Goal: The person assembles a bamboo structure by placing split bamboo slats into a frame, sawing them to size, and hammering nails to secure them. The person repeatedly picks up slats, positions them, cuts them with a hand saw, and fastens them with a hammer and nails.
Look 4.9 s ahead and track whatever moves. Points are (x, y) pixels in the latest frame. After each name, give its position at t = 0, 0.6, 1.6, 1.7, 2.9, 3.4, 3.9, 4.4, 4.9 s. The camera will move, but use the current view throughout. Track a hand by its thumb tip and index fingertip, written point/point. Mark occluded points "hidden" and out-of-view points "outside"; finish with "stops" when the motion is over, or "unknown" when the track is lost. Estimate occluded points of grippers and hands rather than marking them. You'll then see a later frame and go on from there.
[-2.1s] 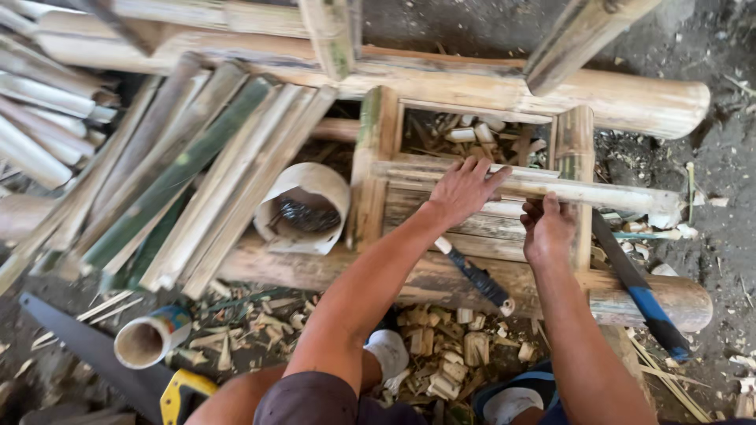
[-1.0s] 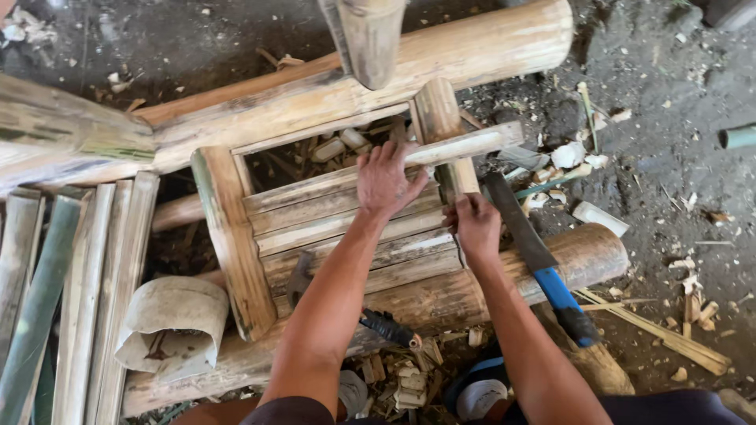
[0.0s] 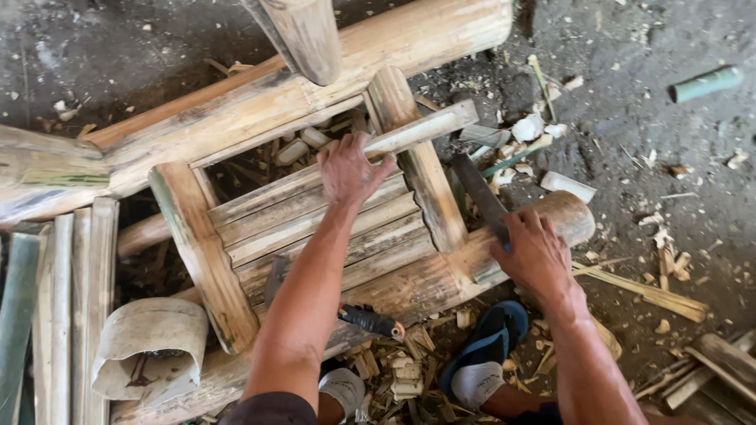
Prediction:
split bamboo slat: (345, 164) (422, 257) (435, 270) (436, 272) (474, 275) (451, 300) (383, 257) (301, 194) (302, 173)
machete with blue and black handle: (496, 221) (543, 276) (515, 276) (520, 277) (526, 277) (515, 278) (513, 265) (481, 246) (481, 246)
left hand: (392, 160)/(368, 144) (501, 273)/(472, 246) (448, 291)/(443, 264) (455, 298)/(443, 277) (465, 337)/(461, 330) (457, 341)/(452, 334) (426, 296)/(420, 257) (322, 199)/(311, 175) (313, 175)/(312, 161)
right hand: (494, 244)/(505, 218) (535, 327)/(556, 294) (519, 325)/(538, 316) (525, 324)/(545, 311) (529, 311)/(546, 299) (520, 304)/(537, 297) (521, 300)/(534, 276) (362, 228)/(360, 197) (346, 199)/(346, 165)

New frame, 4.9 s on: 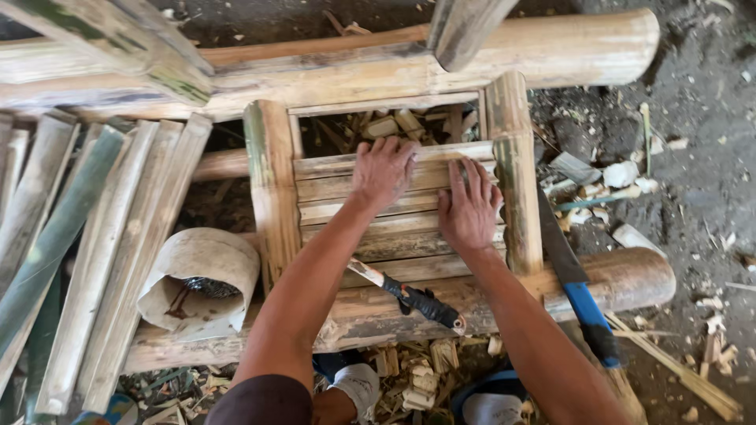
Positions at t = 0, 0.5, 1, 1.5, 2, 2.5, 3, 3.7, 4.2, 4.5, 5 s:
claw hammer with taped handle: (392, 286) (392, 286) (392, 286) (390, 283) (382, 263) (430, 235) (535, 220) (521, 202) (526, 196) (537, 182) (454, 225)
left hand: (412, 164)/(412, 150) (340, 226)/(340, 209) (230, 293)/(235, 285) (226, 283)/(232, 279) (191, 301)/(196, 295) (376, 230)/(377, 222) (484, 146)/(483, 139) (465, 149)/(471, 137) (469, 154)/(478, 136) (461, 156)/(472, 127) (381, 197)/(396, 170)
right hand: (442, 195)/(455, 162) (395, 230)/(397, 218) (272, 332)/(276, 317) (324, 298)/(327, 286) (378, 295)/(382, 277) (426, 257)/(425, 249) (538, 234)/(548, 209) (522, 218)/(538, 187) (528, 210)/(544, 182) (544, 210)/(557, 175) (453, 250)/(463, 220)

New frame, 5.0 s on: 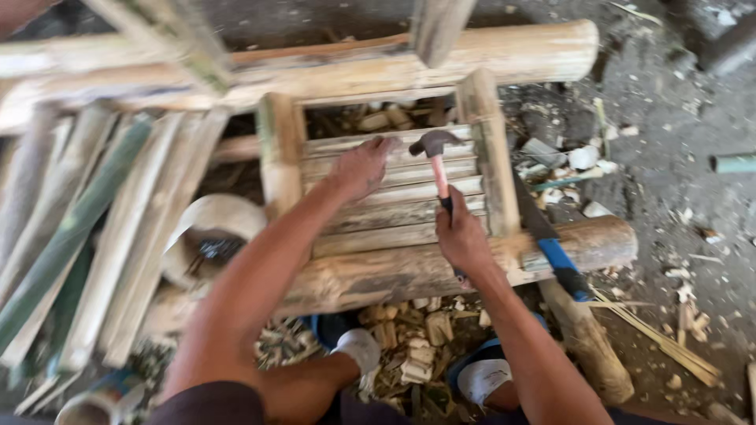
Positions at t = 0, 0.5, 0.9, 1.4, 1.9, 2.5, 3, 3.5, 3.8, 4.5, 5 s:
split bamboo slat: (128, 236) (128, 236) (128, 236) (128, 236) (128, 236) (128, 236) (128, 236) (128, 236) (128, 236) (128, 236) (155, 248)
claw hammer with taped handle: (444, 196) (336, 249) (340, 249) (355, 238) (353, 181) (333, 163) (347, 147) (341, 165) (337, 152) (387, 245) (391, 255)
left hand: (379, 171)/(392, 146) (248, 253)/(251, 250) (245, 260)/(244, 257) (278, 147)/(278, 140) (304, 144)/(299, 138) (300, 144)/(293, 136) (355, 173)/(339, 139) (355, 174)/(338, 143) (352, 171)/(336, 141) (299, 205)/(301, 194) (152, 257)/(146, 242)
right hand: (442, 209)/(451, 184) (329, 266)/(338, 251) (333, 263)/(344, 250) (343, 250)/(349, 239) (356, 197)/(353, 161) (339, 181)/(323, 141) (349, 175)/(341, 135) (334, 181)/(325, 143) (323, 170)/(313, 136) (382, 251)/(386, 229) (218, 291)/(213, 276)

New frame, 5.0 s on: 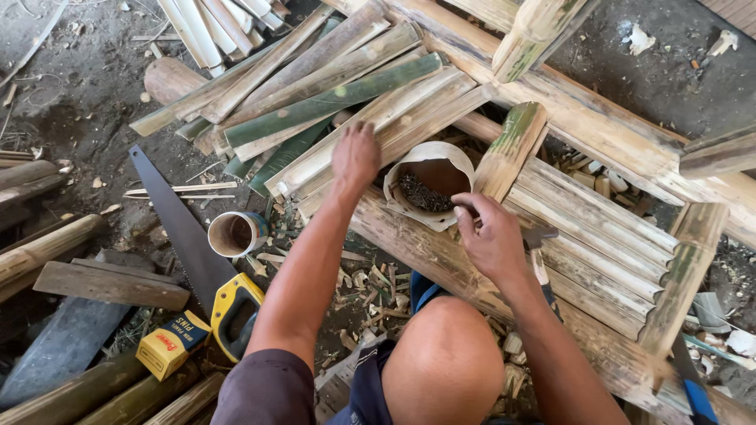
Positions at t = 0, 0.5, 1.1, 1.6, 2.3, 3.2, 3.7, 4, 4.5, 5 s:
split bamboo slat: (364, 132) (411, 122) (569, 152) (630, 231) (626, 215) (618, 207) (626, 210) (618, 312) (608, 333) (605, 331)
machete with blue and black handle: (692, 384) (692, 384) (692, 384) (692, 384) (692, 384) (692, 384) (724, 416) (711, 410) (683, 405) (668, 409)
left hand: (369, 139)/(371, 124) (404, 159)/(385, 132) (590, 202)/(598, 204) (632, 239)/(657, 220) (629, 227)/(647, 201) (666, 248)/(665, 221) (670, 260)/(680, 232) (672, 387)/(669, 356) (666, 402)/(664, 364) (611, 360)/(635, 324)
right hand: (456, 211)/(456, 197) (451, 228)/(448, 218) (639, 230)/(605, 220) (685, 277)/(666, 276) (717, 264)/(722, 271) (686, 354)/(681, 371) outside outside outside outside

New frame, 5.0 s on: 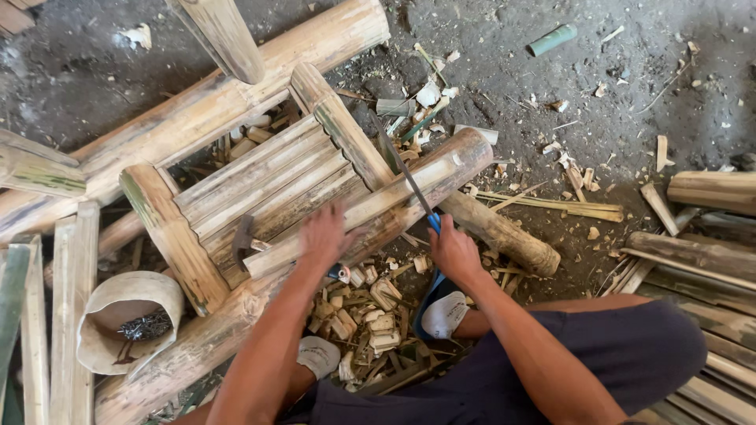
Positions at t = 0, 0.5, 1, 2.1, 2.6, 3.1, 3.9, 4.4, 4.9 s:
split bamboo slat: (352, 215) (398, 249) (398, 240) (371, 264) (384, 251) (242, 167) (223, 143) (229, 152) (215, 150)
machete with blue and black handle: (421, 198) (422, 177) (436, 182) (419, 179) (441, 198) (395, 173) stops
left hand: (368, 227)/(347, 193) (403, 257)/(393, 262) (406, 258)/(400, 268) (384, 263)/(388, 259) (386, 259)/(375, 246) (251, 169)/(254, 170) (208, 145)/(201, 138) (212, 152)/(207, 150) (159, 215)/(163, 215)
right hand: (431, 230)/(443, 223) (437, 208)/(448, 200) (437, 203)/(451, 191) (434, 208)/(445, 196) (438, 213)/(450, 204) (298, 170)/(291, 134) (235, 147)/(220, 120) (233, 132)/(236, 125) (225, 205)/(240, 203)

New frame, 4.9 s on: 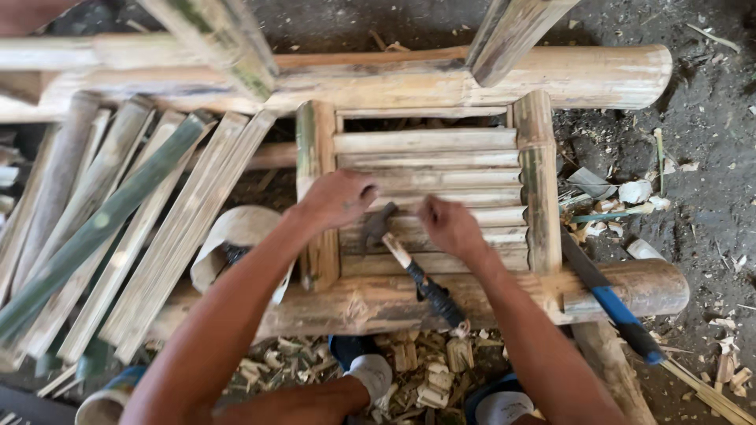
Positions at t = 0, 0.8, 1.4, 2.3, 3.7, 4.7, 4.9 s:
split bamboo slat: (425, 142) (425, 142) (425, 142) (421, 157) (425, 159) (412, 164) (412, 164)
claw hammer with taped handle: (416, 273) (416, 273) (459, 239) (554, 199) (552, 196) (384, 257) (389, 257)
left hand: (372, 192)/(371, 190) (278, 257)/(283, 255) (390, 192)/(391, 184) (519, 153)/(516, 144) (482, 147)/(472, 146) (276, 275)/(280, 273) (274, 267)/(277, 265)
right hand: (419, 210)/(430, 214) (370, 298)/(380, 291) (458, 254)/(466, 248) (554, 208)/(561, 202) (549, 203)/(553, 205) (377, 273)/(389, 270) (377, 269)/(393, 268)

